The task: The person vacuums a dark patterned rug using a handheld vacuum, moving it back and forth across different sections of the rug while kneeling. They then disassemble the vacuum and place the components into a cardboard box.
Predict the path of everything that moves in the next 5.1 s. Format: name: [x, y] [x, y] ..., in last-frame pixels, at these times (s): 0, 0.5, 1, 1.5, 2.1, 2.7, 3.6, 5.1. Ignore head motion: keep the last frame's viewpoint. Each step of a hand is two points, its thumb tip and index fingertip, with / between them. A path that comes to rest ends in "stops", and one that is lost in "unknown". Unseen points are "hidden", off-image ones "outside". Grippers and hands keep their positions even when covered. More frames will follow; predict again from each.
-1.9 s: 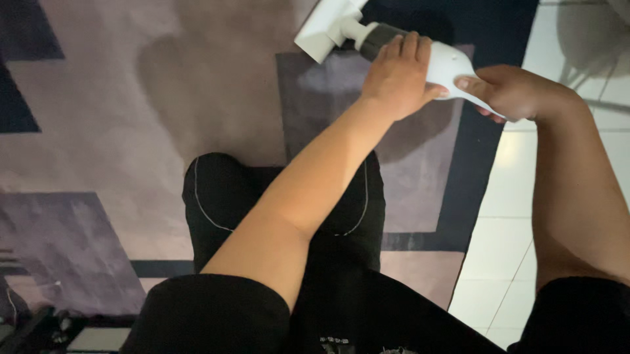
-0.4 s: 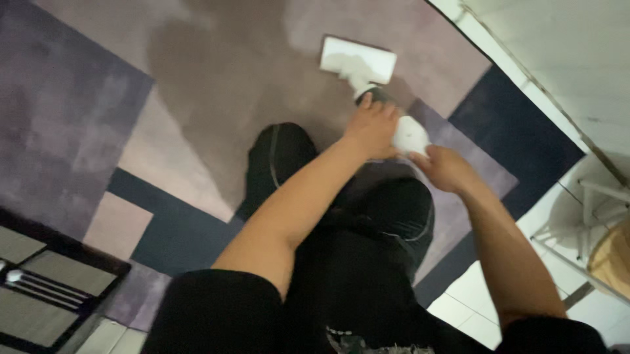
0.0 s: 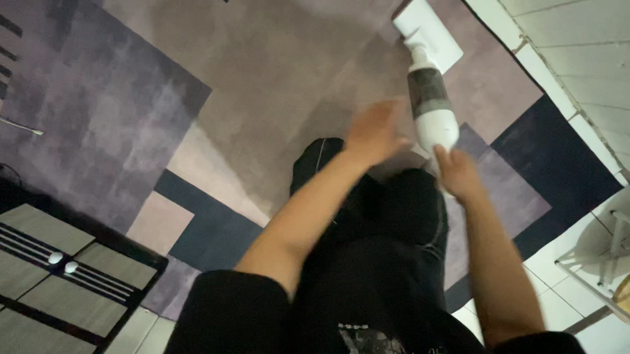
white handheld vacuum: [429, 96] [426, 163] [447, 129] [366, 39] [189, 29] [48, 133] outside [236, 73]
left hand: [404, 142]/[396, 101] [258, 219]/[224, 207] [273, 190]/[243, 176] [234, 155]/[203, 167] [208, 127]/[198, 176] [194, 128]/[197, 175] [196, 135]/[195, 172] [329, 216]/[331, 231]
right hand: [435, 144]/[438, 161] [442, 199]/[421, 213] [489, 158]/[473, 176] [426, 44]/[422, 77] [215, 4]/[241, 29] [42, 118]/[78, 127] outside [259, 26]/[290, 46]

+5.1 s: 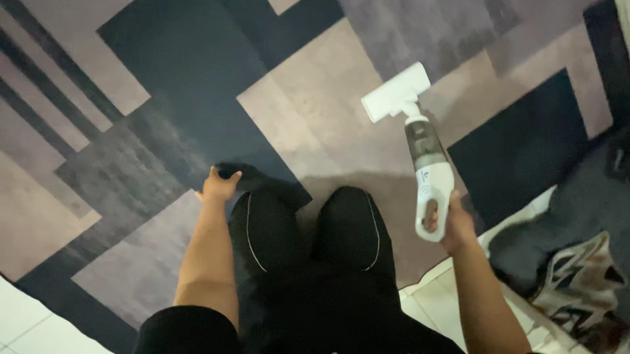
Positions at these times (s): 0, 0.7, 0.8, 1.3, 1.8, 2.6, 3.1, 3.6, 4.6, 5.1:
white handheld vacuum: [426, 151] [422, 175] [439, 175] [408, 161] [395, 132] [519, 56] [459, 104] [424, 202] [446, 93] [424, 201]
left hand: [241, 173]/[212, 166] [237, 178]/[207, 171] [235, 180]/[207, 172] [268, 164]/[243, 150] [264, 164]/[236, 147] [306, 135]/[252, 123] [307, 131]/[254, 119] [226, 175]/[197, 168] [260, 183]/[231, 164] [353, 174]/[337, 146]
right hand: [455, 189]/[433, 204] [441, 223]/[424, 228] [467, 223]/[453, 234] [418, 214]/[401, 220] [381, 180]/[379, 192] [544, 39]/[521, 52] [452, 149]/[436, 160] [453, 244]/[450, 254] [461, 89]/[438, 103] [434, 249]/[417, 259]

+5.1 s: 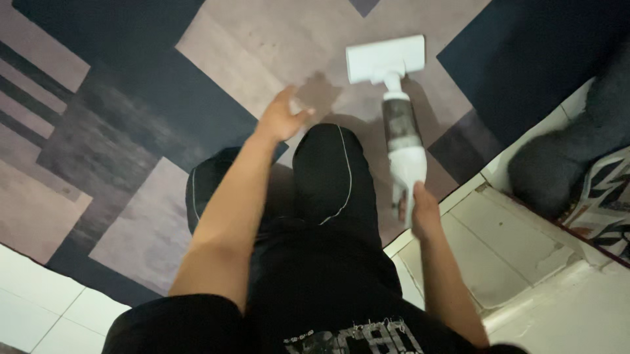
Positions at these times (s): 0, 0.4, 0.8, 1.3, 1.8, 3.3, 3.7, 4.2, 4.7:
white handheld vacuum: [403, 130] [419, 96] [359, 9] outside outside [222, 77] [252, 101] [249, 150] [210, 224]
left hand: [311, 113]/[290, 85] [345, 101]/[331, 74] [230, 103]/[195, 95] [157, 83]/[135, 136] [159, 81]/[141, 135] [149, 211]/[155, 204] [169, 243]/[164, 233] outside/[125, 301] outside
right hand: [420, 182]/[403, 196] [461, 140]/[437, 160] [418, 29]/[408, 62] outside outside [254, 145]/[254, 143] [293, 197]/[294, 191] [309, 291]/[301, 284] [259, 304]/[242, 282]

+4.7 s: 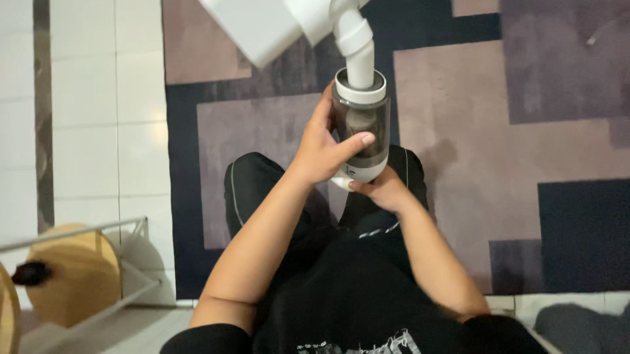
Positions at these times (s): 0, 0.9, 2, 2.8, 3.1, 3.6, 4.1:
white handheld vacuum: [360, 118] [443, 113] [412, 167] [405, 119] stops
left hand: [370, 138]/[346, 75] [283, 147]/[275, 130] [277, 78]/[270, 51] [157, 128]/[141, 123] outside outside outside
right hand: [352, 183]/[354, 162] [436, 180]/[436, 177] [416, 204]/[420, 206] [519, 87]/[538, 91] outside outside outside

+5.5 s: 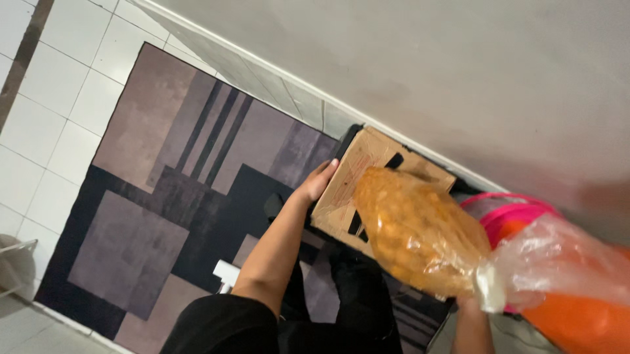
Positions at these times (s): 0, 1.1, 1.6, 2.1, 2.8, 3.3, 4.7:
small black cabinet with grey doors: [379, 241] [297, 194] [251, 159] [249, 155] [249, 160] [209, 144] [209, 144]
left hand: [334, 160]/[328, 161] [203, 93]/[220, 101] [113, 41]/[144, 52] [48, 65]/[79, 72] [118, 99]/[139, 116] [102, 105]/[102, 116] [85, 289]/[103, 271]
right hand: [476, 252]/[476, 249] [362, 196]/[368, 188] [286, 165]/[302, 158] [276, 170]/[287, 159] [272, 63]/[284, 64] [265, 106]/[277, 110] outside

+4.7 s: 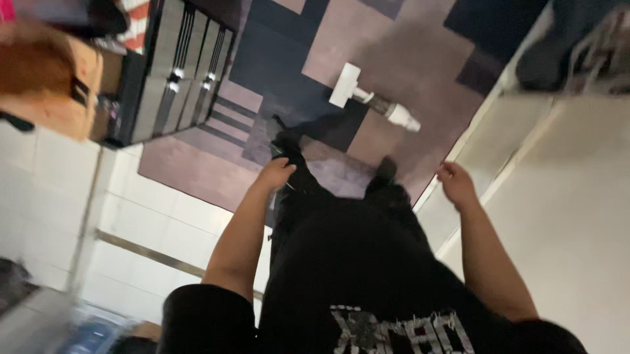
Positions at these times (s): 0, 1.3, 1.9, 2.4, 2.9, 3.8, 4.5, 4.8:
white handheld vacuum: [376, 101] [380, 111] [356, 35] [341, 25] [337, 37] [269, 2] outside outside
left hand: [295, 164]/[287, 158] [364, 137]/[363, 132] [336, 130]/[330, 121] [287, 143]/[280, 137] [300, 87]/[294, 83] [273, 106]/[259, 108] [282, 127]/[273, 136] [314, 135]/[301, 144]
right hand: [438, 170]/[443, 164] [408, 128]/[411, 115] [385, 67]/[386, 65] [361, 40]/[359, 50] [360, 48]/[361, 59] outside/[293, 11] outside outside

